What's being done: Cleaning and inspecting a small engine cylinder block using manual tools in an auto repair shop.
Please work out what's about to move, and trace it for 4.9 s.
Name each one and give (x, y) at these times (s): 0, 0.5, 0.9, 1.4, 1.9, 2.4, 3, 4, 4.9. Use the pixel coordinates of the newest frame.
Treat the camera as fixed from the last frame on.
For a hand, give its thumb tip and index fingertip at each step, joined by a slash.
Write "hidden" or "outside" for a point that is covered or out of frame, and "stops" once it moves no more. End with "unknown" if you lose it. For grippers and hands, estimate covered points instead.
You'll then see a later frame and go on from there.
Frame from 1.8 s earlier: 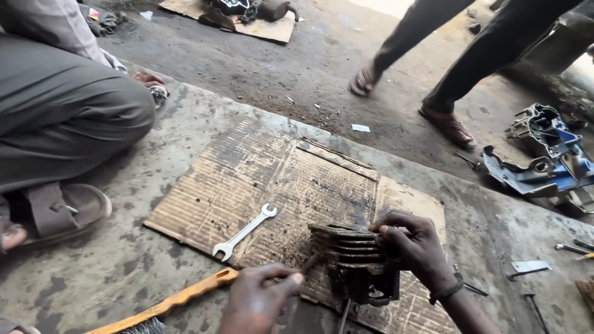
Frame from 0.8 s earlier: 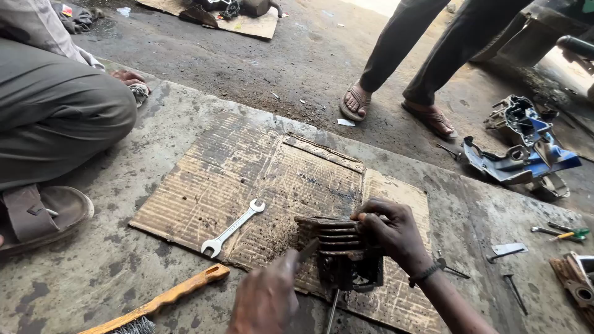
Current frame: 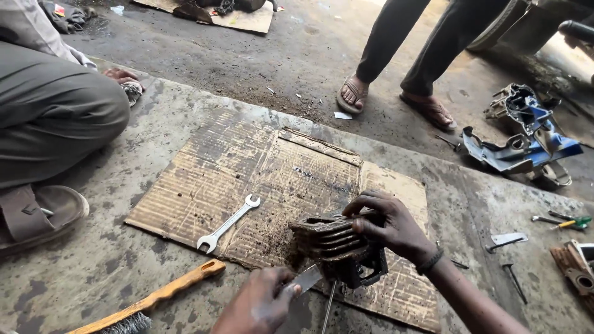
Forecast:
greasy finned engine cylinder head: (341, 249) (341, 250) (340, 250) (343, 249) (342, 251) (343, 244) (343, 240) (338, 206) (339, 193)
flat metal scraper blade: (305, 279) (309, 277) (323, 274) (305, 269) (307, 274) (297, 247) hidden (289, 194) (292, 165)
left hand: (291, 289)/(282, 279) (300, 290)/(292, 282) (310, 280)/(304, 288) (296, 274)/(286, 275) (302, 274)/(292, 280) (302, 259)/(284, 264) (308, 261)/(310, 265) (277, 201)/(277, 192) (290, 171)/(287, 164)
right hand: (352, 226)/(349, 218) (345, 236)/(337, 219) (342, 234)/(335, 217) (344, 230)/(338, 214) (344, 231)/(340, 215) (340, 222)/(338, 208) (333, 215)/(338, 203) (333, 163)/(345, 177) (334, 146)/(349, 156)

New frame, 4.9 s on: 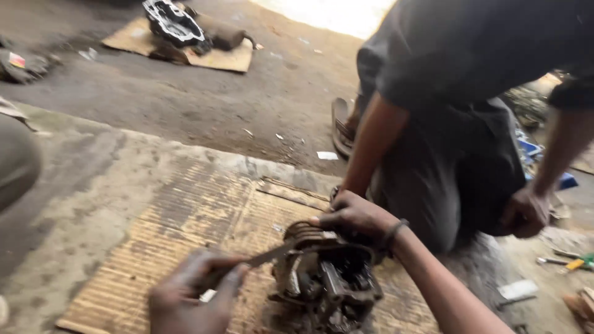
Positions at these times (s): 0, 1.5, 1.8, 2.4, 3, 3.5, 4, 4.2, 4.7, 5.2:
greasy finned engine cylinder head: (326, 277) (335, 277) (330, 281) (328, 285) (329, 285) (329, 280) (337, 283) (336, 287) (315, 307) (318, 274)
flat metal scraper blade: (263, 259) (288, 242) (293, 250) (241, 282) (281, 274) (254, 273) (283, 276) (282, 305) (269, 296) (255, 286)
left hand: (260, 268)/(256, 259) (272, 244)/(273, 240) (275, 248)/(275, 251) (230, 295)/(228, 289) (277, 274)/(272, 271) (261, 280)/(256, 277) (283, 282)/(277, 279) (269, 308)/(257, 301) (224, 305)/(222, 310) (234, 301)/(238, 287)
right hand: (317, 219)/(336, 227) (323, 219)/(338, 236) (320, 222)/(342, 238) (324, 227)/(336, 245) (324, 226)/(342, 248) (325, 224)/(337, 243) (328, 224)/(335, 238) (323, 234)/(333, 244) (271, 278)/(284, 260) (281, 227)/(297, 223)

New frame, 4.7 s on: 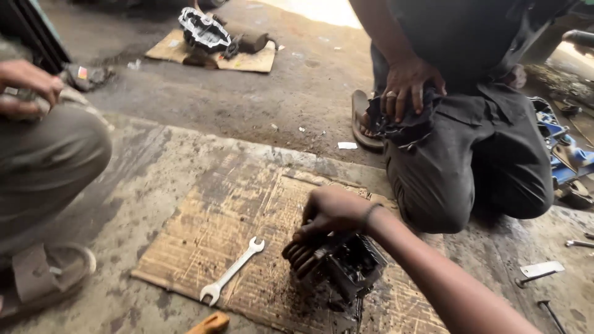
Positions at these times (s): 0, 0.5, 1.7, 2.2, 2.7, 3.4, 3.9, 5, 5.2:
greasy finned engine cylinder head: (336, 262) (339, 241) (343, 225) (337, 218) (340, 221) (341, 218) (340, 225) (285, 246) (288, 248)
flat metal scraper blade: (297, 252) (286, 245) (279, 229) (280, 229) (281, 228) (290, 203) (270, 202) (221, 234) (246, 247)
left hand: (260, 265)/(258, 271) (270, 254)/(272, 245) (273, 242)/(276, 242) unknown
right hand: (299, 236)/(309, 225) (307, 199)/(321, 200) (315, 186)/(330, 189) (308, 183)/(327, 188) (311, 186)/(329, 190) (315, 178)/(329, 184) (299, 190)/(320, 195) (272, 223)/(271, 215) (269, 232)/(267, 219)

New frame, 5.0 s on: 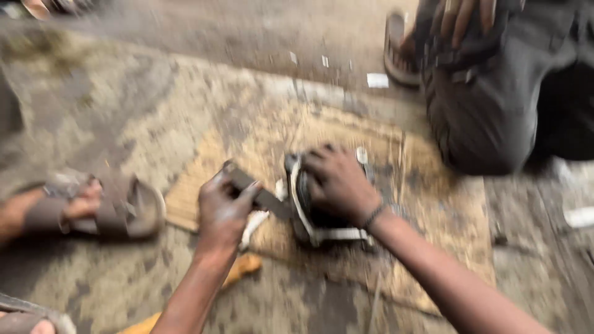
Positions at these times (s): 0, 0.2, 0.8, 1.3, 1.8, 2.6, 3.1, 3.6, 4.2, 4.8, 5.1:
greasy finned engine cylinder head: (325, 204) (328, 206) (329, 214) (331, 206) (339, 210) (334, 206) (337, 207) (335, 207) (342, 211) (346, 227) (345, 226)
flat metal scraper blade: (256, 192) (283, 205) (284, 219) (292, 213) (248, 201) (287, 219) (248, 203) (295, 228) (313, 263) (301, 270) (301, 262)
left hand: (261, 185)/(260, 186) (278, 194)/(275, 193) (279, 195)/(276, 194) (282, 207)/(274, 207) (262, 206)/(258, 209) (273, 210)/(268, 215) (255, 204)/(253, 203) (260, 210)/(256, 209) (309, 284)/(309, 265) (304, 272)/(302, 269) (305, 271)/(309, 284)
right hand: (310, 180)/(308, 171) (308, 189)/(303, 175) (314, 195)/(312, 188) (317, 190)/(318, 186) (318, 189)/(317, 181) (320, 189)/(317, 185) (323, 186)/(318, 180) (323, 187)/(319, 182) (320, 194)/(314, 177) (323, 238)/(327, 165) (320, 234)/(340, 162)

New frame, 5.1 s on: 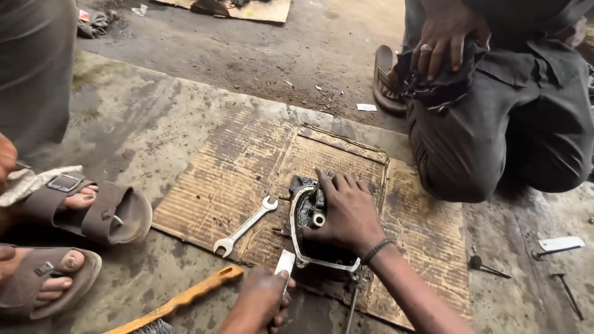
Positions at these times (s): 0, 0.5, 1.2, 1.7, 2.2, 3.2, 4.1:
greasy finned engine cylinder head: (325, 230) (328, 235) (325, 231) (321, 231) (329, 236) (326, 229) (343, 224)
flat metal scraper blade: (284, 266) (295, 291) (282, 265) (273, 245) (288, 267) (284, 259) (282, 243)
left hand: (287, 275)/(290, 287) (295, 270)/(296, 271) (287, 263)/(288, 277) (281, 246)/(279, 262) (289, 271)/(275, 279) (287, 270)/(289, 286) (265, 260)/(260, 230)
right hand: (301, 237)/(322, 170) (303, 238)/(321, 169) (302, 234)/(324, 169) (304, 230)/(323, 168) (307, 235)/(326, 172) (305, 231)/(323, 171) (321, 220)/(330, 164)

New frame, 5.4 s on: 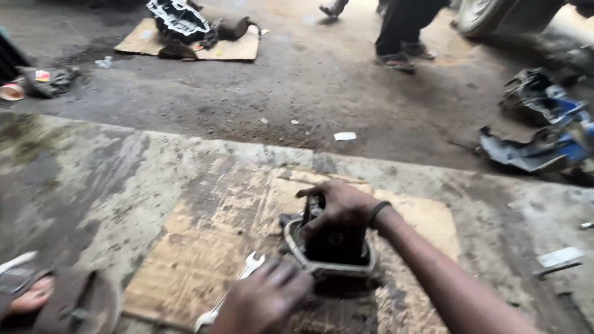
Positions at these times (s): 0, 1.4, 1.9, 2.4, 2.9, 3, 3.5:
greasy finned engine cylinder head: (332, 247) (332, 241) (331, 242) (336, 236) (332, 237) (327, 228) (330, 230)
flat metal scraper blade: hidden hidden hidden hidden hidden (218, 213) (257, 233)
left hand: (287, 281)/(296, 272) (278, 241)/(286, 250) (274, 251)/(284, 244) (285, 276)/(293, 266) (287, 275)/(285, 259) (281, 264)/(280, 249) (252, 227)/(246, 223)
right hand: (311, 234)/(302, 193) (308, 227)/(300, 189) (311, 224)/(306, 189) (308, 220)/(300, 186) (304, 219)/(300, 186) (301, 218)/(297, 183) (308, 211)/(302, 183)

